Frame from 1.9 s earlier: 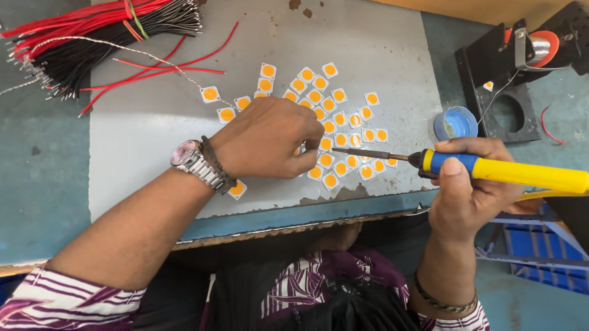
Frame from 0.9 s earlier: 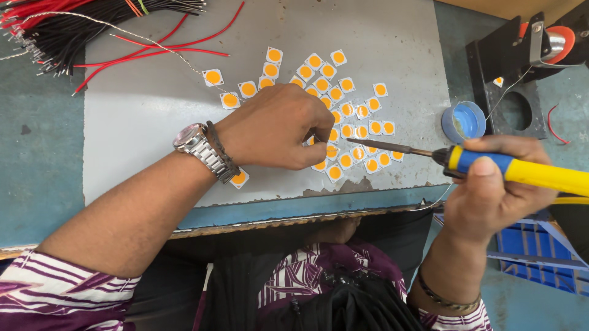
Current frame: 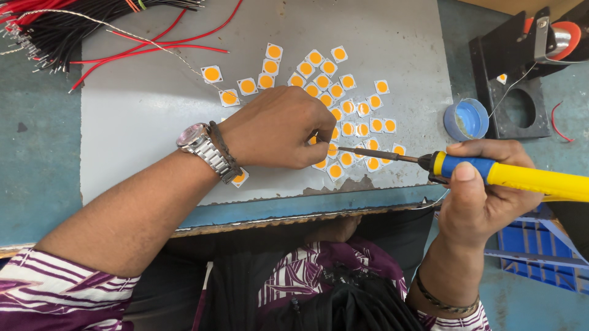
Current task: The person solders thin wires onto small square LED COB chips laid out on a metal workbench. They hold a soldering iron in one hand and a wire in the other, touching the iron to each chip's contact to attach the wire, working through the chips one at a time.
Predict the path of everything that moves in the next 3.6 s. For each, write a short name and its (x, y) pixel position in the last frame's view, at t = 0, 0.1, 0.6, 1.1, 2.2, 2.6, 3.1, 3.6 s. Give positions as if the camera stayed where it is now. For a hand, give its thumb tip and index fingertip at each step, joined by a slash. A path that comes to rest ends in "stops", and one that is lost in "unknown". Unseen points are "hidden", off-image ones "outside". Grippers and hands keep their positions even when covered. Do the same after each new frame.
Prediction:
yellow and blue soldering iron: (464, 167) (470, 169) (456, 174) (445, 172) (461, 166) (463, 156) (438, 147) (445, 149)
thin silver solder wire: (147, 40) (147, 37) (161, 31) (162, 32) (180, 37) (182, 33) (186, 36) (186, 38)
left hand: (320, 146)/(313, 143) (316, 144)/(310, 141) (301, 147)/(299, 142) (300, 147)/(299, 142) (287, 113)/(276, 104) (296, 125)/(295, 121) (297, 127)/(294, 122) (301, 127)/(297, 120)
right hand: (469, 168)/(465, 156) (476, 171)/(471, 159) (459, 174)/(453, 164) (444, 172)/(442, 161) (464, 171)/(461, 161) (464, 156)/(461, 147) (438, 144)/(438, 135) (445, 147)/(445, 136)

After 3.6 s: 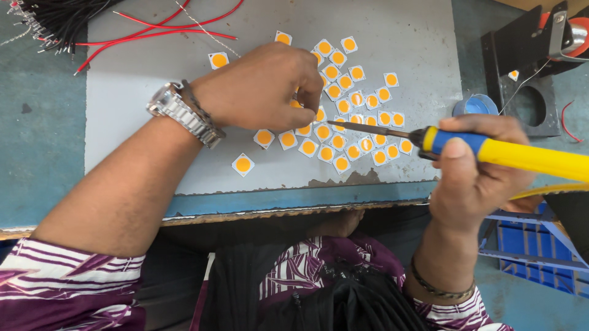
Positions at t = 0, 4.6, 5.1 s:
thin silver solder wire: (193, 20) (206, 25) (206, 25)
left hand: (307, 118)/(304, 110) (266, 148)/(262, 141) (265, 136)/(261, 127)

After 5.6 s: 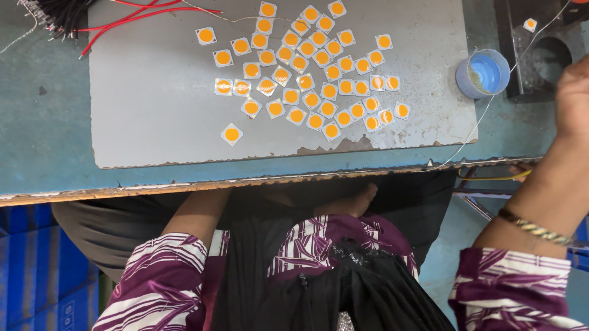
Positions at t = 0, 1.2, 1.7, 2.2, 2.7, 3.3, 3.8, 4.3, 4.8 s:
thin silver solder wire: (201, 9) (201, 9) (201, 9) (201, 9) outside outside outside outside outside
left hand: (268, 103)/(264, 92) (252, 86)/(249, 70) (261, 120)/(257, 103) (288, 52)/(291, 24) (268, 7)/(265, 1) outside outside outside outside

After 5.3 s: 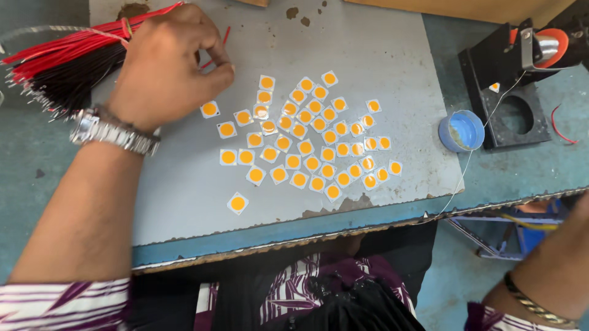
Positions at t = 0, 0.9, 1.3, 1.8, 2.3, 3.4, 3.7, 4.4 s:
yellow and blue soldering iron: hidden (432, 76) (428, 75) (425, 77) (426, 77) (417, 75) (415, 76) (401, 78)
thin silver solder wire: (110, 35) (151, 63) (157, 64) (156, 64) (158, 65) (241, 100) (241, 99) (253, 97)
left hand: (220, 73)/(216, 67) (249, 109)/(238, 110) (249, 107)/(242, 109) (248, 107)/(240, 110) (248, 107)/(242, 109) (240, 103)/(234, 103) (240, 103)/(237, 104) (229, 102)/(227, 100)
right hand: outside/(587, 140) (452, 51)/(443, 72) (446, 53)/(438, 73) (445, 53)/(436, 70) (448, 57)/(438, 70) (433, 56)/(427, 69) (432, 58)/(426, 70) (415, 65)/(410, 70)

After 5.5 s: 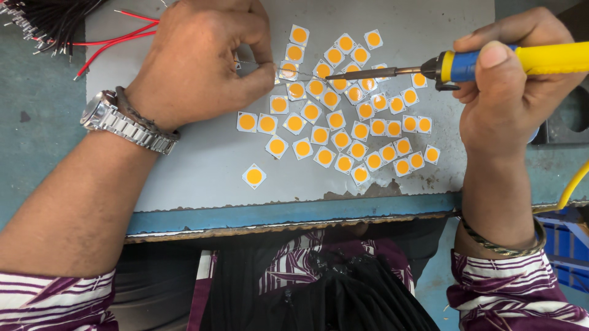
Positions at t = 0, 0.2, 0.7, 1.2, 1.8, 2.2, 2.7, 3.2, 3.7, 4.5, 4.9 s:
yellow and blue soldering iron: (467, 66) (464, 68) (494, 62) (473, 69) (469, 68) (479, 67) (467, 71) (538, 64) (490, 73) (480, 72) (485, 75)
thin silver solder wire: (285, 70) (285, 70) (291, 69) (291, 73) (291, 71) (286, 67) (280, 56) (162, 1) (154, 5) (158, 7) (158, 7)
left hand: (260, 70)/(254, 64) (259, 69)/(253, 65) (267, 72)/(259, 69) (267, 73)/(259, 71) (266, 70)/(258, 68) (259, 65)/(255, 64) (256, 59)/(248, 51) (272, 68)/(266, 67) (288, 83)/(280, 86) (291, 81)/(282, 84) (287, 86)/(280, 87)
right hand: (498, 48)/(483, 54) (496, 51)/(481, 56) (532, 41)/(506, 61) (506, 48)/(490, 58) (499, 52)/(485, 55) (511, 48)/(489, 62) (499, 53)/(481, 62) (560, 56)/(523, 67) (529, 56)/(512, 64) (515, 57)/(502, 64) (525, 61)/(512, 71)

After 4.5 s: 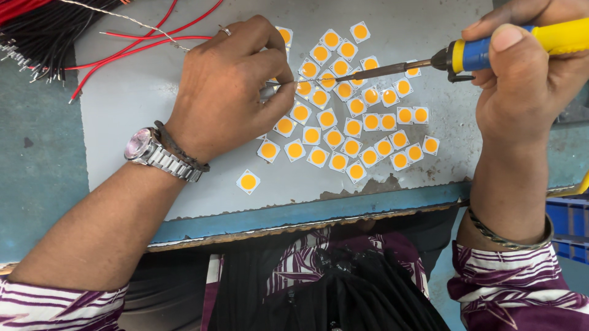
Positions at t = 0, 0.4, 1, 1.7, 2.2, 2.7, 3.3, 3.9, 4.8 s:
yellow and blue soldering iron: (479, 55) (485, 58) (481, 61) (482, 63) (472, 57) (464, 60) (475, 51) (464, 59) outside
thin silver solder wire: (143, 24) (143, 24) (149, 26) (150, 20) (137, 16) (139, 18) (143, 17) (275, 72) (137, 12)
left hand: (282, 83)/(273, 87) (279, 88)/(272, 90) (280, 88)/(272, 90) (266, 80)/(261, 80) (266, 79)/(254, 79) (266, 84)/(256, 83) (259, 76)/(250, 72) (247, 73)/(240, 69) (276, 86)/(266, 78)
right hand: (515, 37)/(503, 45) (527, 40)/(514, 51) (515, 42)/(511, 51) (518, 48)/(507, 54) (506, 36)/(482, 49) (493, 41)/(475, 49) (506, 36)/(485, 48) (494, 38)/(474, 48) outside

